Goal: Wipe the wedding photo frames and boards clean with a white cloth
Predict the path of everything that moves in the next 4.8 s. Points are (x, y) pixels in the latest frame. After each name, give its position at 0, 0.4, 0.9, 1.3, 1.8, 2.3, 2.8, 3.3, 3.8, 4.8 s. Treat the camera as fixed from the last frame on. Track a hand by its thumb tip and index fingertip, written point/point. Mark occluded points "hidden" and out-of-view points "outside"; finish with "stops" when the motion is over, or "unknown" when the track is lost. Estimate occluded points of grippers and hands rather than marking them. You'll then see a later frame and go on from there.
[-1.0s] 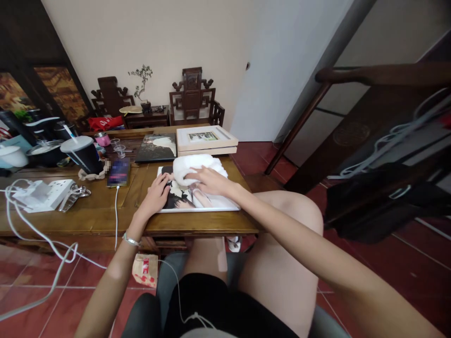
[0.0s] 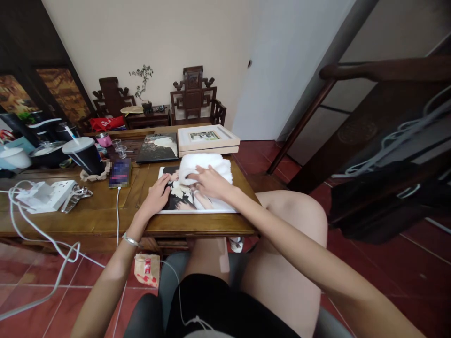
fluffy white cloth: (206, 172) (192, 202) (184, 166) (207, 166) (226, 195) (218, 167) (227, 185) (222, 174) (219, 173) (207, 193)
right hand: (198, 185)/(186, 181) (206, 223)/(187, 225) (179, 174)/(167, 173) (206, 170)/(195, 166) (235, 213)/(220, 215) (210, 178)/(208, 177) (226, 192)/(220, 194) (216, 187)/(215, 187) (212, 179)/(208, 180) (207, 210)/(196, 208)

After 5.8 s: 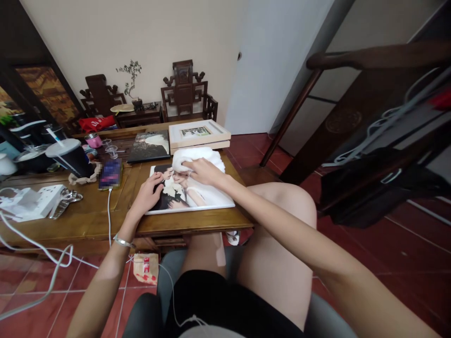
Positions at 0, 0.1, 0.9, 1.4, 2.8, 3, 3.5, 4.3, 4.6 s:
fluffy white cloth: (198, 162) (195, 163) (190, 162) (202, 196) (208, 175) (215, 199) (209, 159) (207, 164) (212, 176)
right hand: (189, 170)/(182, 168) (187, 177)/(179, 172) (181, 171)/(175, 171) (203, 213)/(190, 213) (207, 193)/(198, 192) (223, 218)/(212, 221) (204, 163)/(201, 165) (202, 169)/(198, 172) (210, 192)/(202, 192)

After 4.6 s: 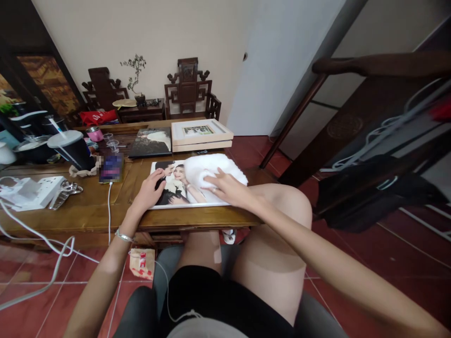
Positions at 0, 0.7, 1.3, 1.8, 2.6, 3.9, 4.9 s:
fluffy white cloth: (214, 174) (200, 159) (196, 179) (193, 182) (180, 189) hidden (209, 176)
left hand: (165, 181)/(167, 175) (165, 182)/(166, 175) (165, 182)/(167, 173) (165, 181)/(168, 173) (153, 170)/(157, 163) (164, 182)/(168, 173) (165, 183)/(167, 174)
right hand: (211, 190)/(203, 190) (193, 168)/(186, 168) (192, 191)/(180, 191) (191, 204)/(180, 201) (177, 212)/(164, 209) unknown

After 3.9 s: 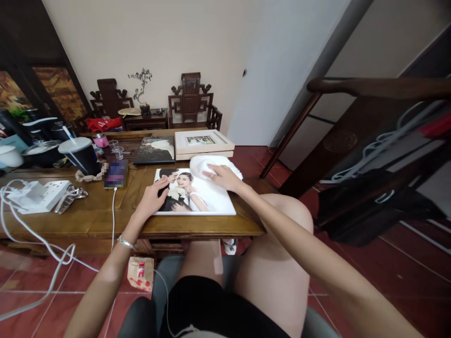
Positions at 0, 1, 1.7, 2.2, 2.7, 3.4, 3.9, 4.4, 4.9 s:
fluffy white cloth: hidden (213, 184) (208, 169) (213, 199) (208, 168) (208, 178) (210, 197) (200, 169) (201, 200)

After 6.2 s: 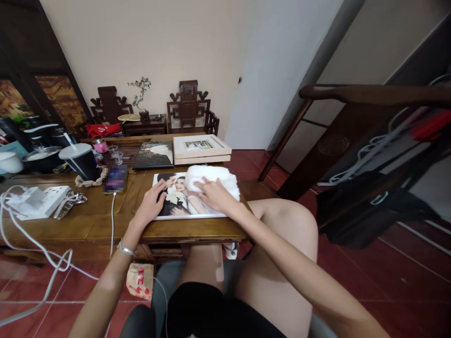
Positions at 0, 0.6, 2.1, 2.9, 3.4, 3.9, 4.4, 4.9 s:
fluffy white cloth: (212, 183) hidden (204, 209) (203, 203) (205, 171) (212, 212) (209, 172) (215, 210)

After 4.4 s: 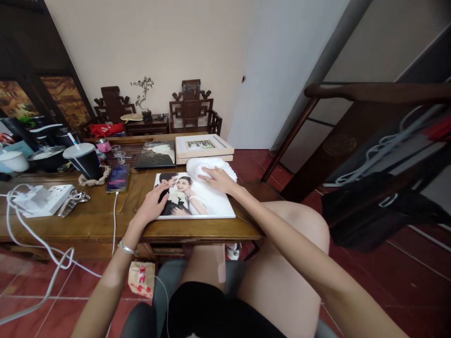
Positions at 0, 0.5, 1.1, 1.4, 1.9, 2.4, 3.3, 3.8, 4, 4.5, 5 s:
fluffy white cloth: (211, 172) (216, 210) (210, 184) (212, 209) (198, 177) (210, 191) (217, 198) (189, 190) (195, 208) (185, 192) (175, 172)
left hand: (169, 194)/(172, 186) (169, 194)/(173, 184) (169, 194)/(172, 184) (169, 194)/(172, 184) (168, 193)/(171, 185) (168, 194)/(172, 184) (166, 193)/(171, 185) (157, 185)/(163, 177) (162, 188)/(167, 180) (160, 186)/(163, 178) (168, 193)/(170, 185)
right hand: (201, 178)/(202, 181) (216, 228)/(217, 235) (203, 197)/(199, 199) (210, 226)/(211, 233) (190, 187)/(184, 187) (208, 202)/(203, 204) (217, 213)/(215, 218) (185, 208)/(173, 205) (199, 230)/(192, 231) (174, 205)/(171, 205) (162, 175)/(162, 174)

